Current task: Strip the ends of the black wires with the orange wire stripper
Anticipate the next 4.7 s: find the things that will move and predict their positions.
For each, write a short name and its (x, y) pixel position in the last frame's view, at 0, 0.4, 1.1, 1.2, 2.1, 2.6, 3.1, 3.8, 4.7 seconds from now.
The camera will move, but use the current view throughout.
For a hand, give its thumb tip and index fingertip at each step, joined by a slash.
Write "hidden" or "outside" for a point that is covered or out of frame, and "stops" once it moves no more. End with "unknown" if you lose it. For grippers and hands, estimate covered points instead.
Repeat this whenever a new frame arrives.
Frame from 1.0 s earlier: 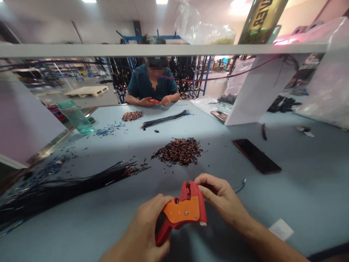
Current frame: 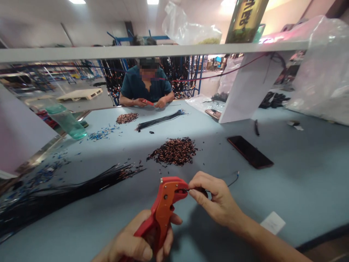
orange and red wire stripper: (162, 213) (162, 213) (166, 211) (166, 210) (167, 208) (167, 208) (166, 210) (166, 214) (165, 214)
black wire with blue tip: (207, 194) (206, 195) (208, 196) (209, 196) (210, 196) (210, 198) (210, 200) (211, 202) (211, 204)
left hand: outside/(180, 219) outside/(179, 222) (161, 252)/(181, 215) (164, 248)/(180, 216) (162, 215)/(178, 206) (170, 242)/(179, 216) (173, 247)/(180, 223) (174, 250)/(182, 226) (176, 249)/(181, 227)
right hand: (192, 189)/(189, 195) (191, 190)/(189, 197) (193, 189)/(190, 196) (193, 189)/(190, 196) (195, 187)/(191, 194) (194, 187)/(190, 192) (195, 190)/(190, 196) (195, 191)/(190, 197) (199, 194)/(191, 198)

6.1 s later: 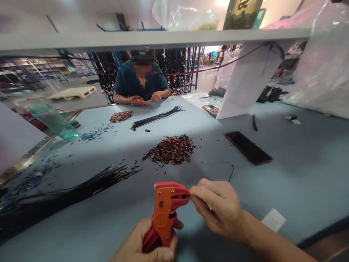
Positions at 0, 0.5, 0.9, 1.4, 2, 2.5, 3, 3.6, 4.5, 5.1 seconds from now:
orange and red wire stripper: (162, 218) (162, 219) (162, 219) (162, 217) (147, 200) (152, 204) (168, 229) (179, 234) (180, 231) (179, 228)
black wire with blue tip: (209, 206) (211, 207) (210, 208) (210, 208) (209, 197) (203, 197) (208, 206) (213, 204) (214, 205) (215, 207)
left hand: (173, 255)/(180, 231) (174, 254)/(181, 234) (176, 251)/(182, 233) (179, 249)/(179, 233) (163, 216)/(165, 209) (165, 225)/(169, 204) (163, 230)/(168, 204) (158, 220)/(169, 202) (159, 219)/(167, 203) (160, 218)/(167, 206)
right hand: (194, 195)/(190, 203) (196, 196)/(190, 203) (196, 199)/(190, 207) (194, 198)/(189, 206) (196, 187)/(191, 193) (188, 190)/(185, 194) (180, 201)/(183, 207) (180, 219)/(184, 221) (176, 223)/(182, 225) (175, 221)/(181, 223)

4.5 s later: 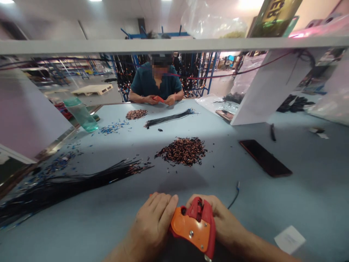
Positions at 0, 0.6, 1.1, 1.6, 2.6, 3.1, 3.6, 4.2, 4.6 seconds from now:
orange and red wire stripper: (190, 228) (189, 225) (187, 222) (183, 212) (162, 195) (173, 208) (173, 210) (171, 210) (171, 211)
black wire with blue tip: (227, 209) (227, 210) (228, 211) (228, 207) (217, 199) (220, 204) (220, 206) (222, 207) (222, 207)
left hand: (170, 213)/(178, 200) (171, 212)/(177, 202) (169, 213)/(177, 209) (168, 210)/(173, 209) (174, 214)/(175, 205) (181, 248)/(185, 230) (180, 249)/(185, 232) (180, 252)/(183, 236) (182, 252)/(182, 236)
right hand: (188, 220)/(193, 223) (187, 218)/(192, 221) (185, 220)/(190, 223) (186, 211)/(187, 223) (200, 191)/(200, 200) (202, 194)/(196, 196) (202, 193)/(194, 196) (204, 194)/(197, 199) (204, 195)/(197, 200)

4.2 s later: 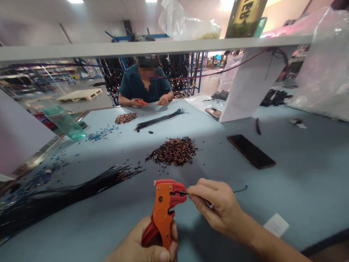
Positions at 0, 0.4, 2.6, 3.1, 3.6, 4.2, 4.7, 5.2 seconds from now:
orange and red wire stripper: (161, 215) (161, 215) (163, 216) hidden hidden (152, 200) (159, 208) (152, 208)
black wire with blue tip: (210, 205) (210, 206) (210, 206) (208, 204) (207, 203) (204, 201) (206, 209) (204, 204)
left hand: (170, 257)/(174, 240) (172, 257)/(174, 240) (178, 249)/(168, 255) unknown
right hand: (193, 194)/(186, 200) (193, 195)/(186, 201) (193, 198)/(190, 207) (193, 195)/(190, 204) (193, 193)/(190, 200) (189, 192)/(185, 194) (191, 199)/(186, 203) (186, 197)/(186, 207)

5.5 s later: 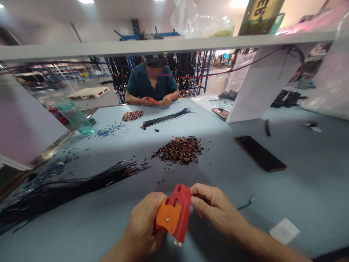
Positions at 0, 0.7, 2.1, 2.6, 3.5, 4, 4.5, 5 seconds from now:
orange and red wire stripper: (170, 217) (186, 232) (186, 232) (185, 229) (174, 208) (148, 186) (169, 205) (170, 208)
black wire with blue tip: (214, 206) (232, 212) (233, 215) (233, 216) (217, 212) (208, 202) (215, 196) (212, 195)
left hand: (169, 218)/(172, 206) (166, 214)/(176, 205) (166, 214)/(175, 205) (168, 212)/(173, 214) (167, 211)/(168, 206) (160, 197)/(162, 193) (174, 240)/(180, 227) (176, 248)/(181, 231)
right hand: (187, 198)/(189, 206) (187, 216)/(194, 225) (185, 219)/(194, 224) (185, 221)/(191, 226) (182, 214)/(186, 220) (192, 196)/(184, 202) (196, 187)/(192, 192) (196, 188)/(191, 193)

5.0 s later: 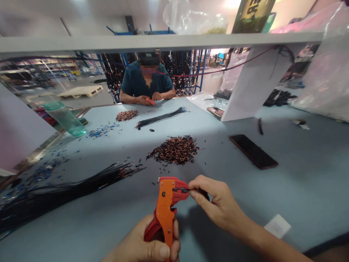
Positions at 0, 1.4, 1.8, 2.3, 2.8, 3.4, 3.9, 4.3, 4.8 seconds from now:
orange and red wire stripper: (165, 211) (165, 212) (164, 213) (164, 215) (148, 196) (159, 205) (165, 213) (159, 211) (181, 236)
black wire with blue tip: (208, 196) (212, 204) (211, 203) (212, 208) (209, 199) (209, 202) (204, 214) (204, 209) (201, 209)
left hand: (170, 253)/(176, 234) (176, 250)/(170, 249) (175, 248)/(168, 248) (177, 252)/(165, 250) (163, 213)/(158, 218) (170, 240)/(173, 223) (170, 261)/(175, 246) (173, 249)/(175, 234) (168, 225)/(176, 213)
right hand: (191, 189)/(187, 194) (194, 194)/(191, 201) (193, 195)/(191, 202) (196, 198)/(191, 205) (194, 191)/(192, 199) (192, 194)/(188, 201) (187, 210)/(183, 218) (186, 203)/(183, 209) (182, 216)/(186, 215)

